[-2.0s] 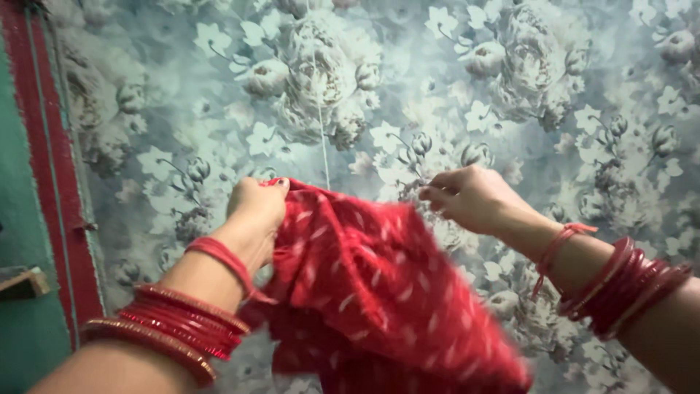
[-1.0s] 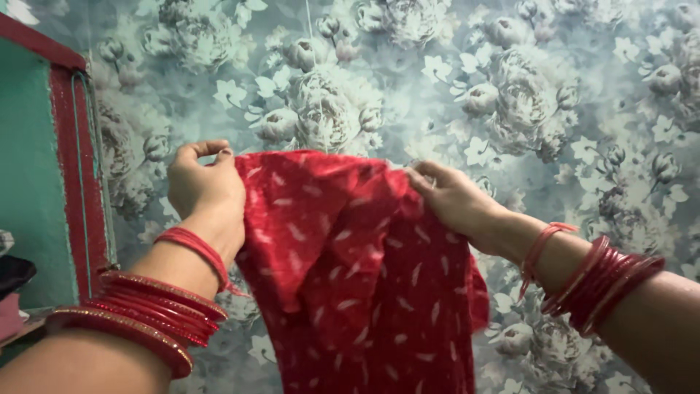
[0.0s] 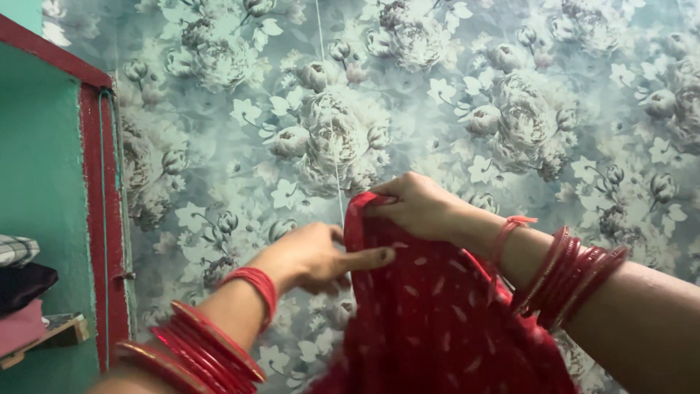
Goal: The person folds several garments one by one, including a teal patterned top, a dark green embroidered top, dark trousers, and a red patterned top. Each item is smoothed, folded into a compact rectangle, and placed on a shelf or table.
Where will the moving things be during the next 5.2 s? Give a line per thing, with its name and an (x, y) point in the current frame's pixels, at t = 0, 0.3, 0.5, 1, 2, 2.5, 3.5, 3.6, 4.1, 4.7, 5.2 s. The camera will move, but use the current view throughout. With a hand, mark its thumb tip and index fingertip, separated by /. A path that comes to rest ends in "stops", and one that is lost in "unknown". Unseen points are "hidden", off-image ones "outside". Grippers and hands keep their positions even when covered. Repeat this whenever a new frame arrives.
red patterned top: (432, 312) (408, 321) (391, 320) (385, 340) (404, 311) (346, 315) (388, 311) (386, 307) (390, 315) (380, 317) (382, 325)
left hand: (387, 257)/(351, 269) (325, 274)/(306, 262) (264, 274)/(254, 271) (330, 219)/(326, 218) (355, 254)/(372, 259) (324, 217)/(334, 226) (345, 235)/(355, 247) (347, 240)/(360, 254) (279, 228)/(286, 236) (258, 216)/(260, 218) (324, 205)/(322, 209)
right hand: (370, 209)/(365, 207) (374, 249)/(373, 233) (443, 193)/(425, 186) (367, 252)/(348, 239) (370, 203)/(376, 195) (369, 278)/(364, 296) (374, 205)/(367, 215) (376, 212)/(371, 219) (406, 202)/(409, 203) (465, 178)/(459, 164) (369, 251)/(369, 247)

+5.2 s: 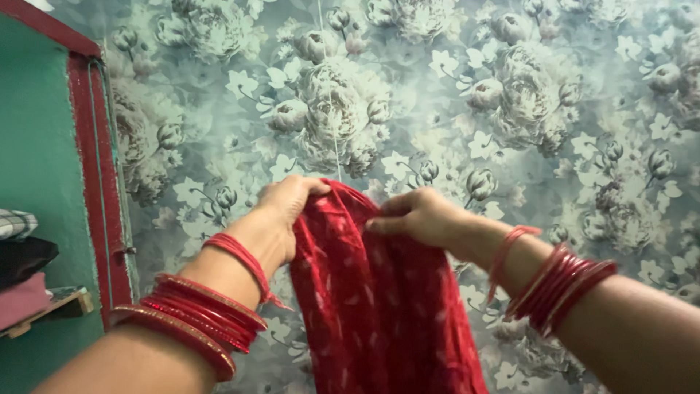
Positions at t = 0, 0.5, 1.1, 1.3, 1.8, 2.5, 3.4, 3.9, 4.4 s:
red patterned top: (383, 301) (370, 281) (383, 333) (383, 347) (369, 338) (339, 322) (393, 276) (342, 252) (322, 251)
left hand: (326, 182)/(325, 186) (299, 170)/(282, 176) (259, 262)/(270, 274) (265, 267)/(290, 287) (252, 298)/(241, 271) (336, 202)/(328, 221) (376, 218)/(366, 227) (292, 170)/(271, 133) (277, 130)/(320, 130)
right hand: (371, 229)/(371, 226) (398, 180)/(394, 185) (471, 209)/(470, 206) (437, 235)/(444, 220) (434, 223)/(444, 223) (327, 226)/(310, 214) (396, 163)/(381, 151) (388, 151)/(383, 128) (423, 141)/(412, 158)

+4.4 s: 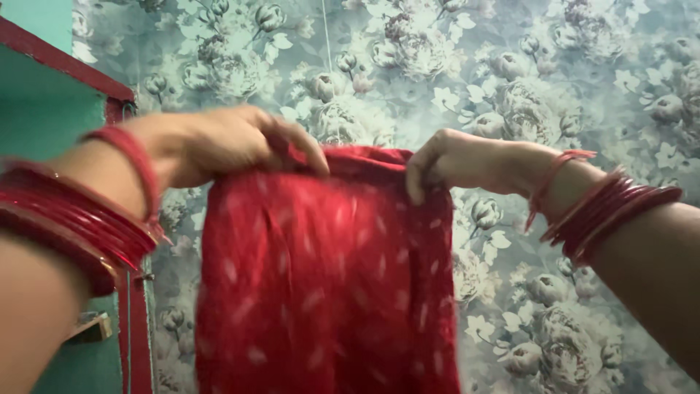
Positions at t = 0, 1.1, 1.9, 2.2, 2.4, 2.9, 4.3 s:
red patterned top: (328, 279) (388, 301) (440, 275) (463, 288) (468, 304) (512, 331) outside
left hand: (289, 174)/(326, 172) (353, 184)/(377, 184) (404, 172)/(401, 161) (418, 192)/(420, 180) (408, 194)/(415, 181) (456, 227)/(464, 205) outside
right hand: (417, 178)/(408, 193) (391, 188)/(384, 197) (435, 192)/(415, 155) (450, 212)/(445, 191) (457, 211)/(453, 193) (516, 241)/(518, 218) outside

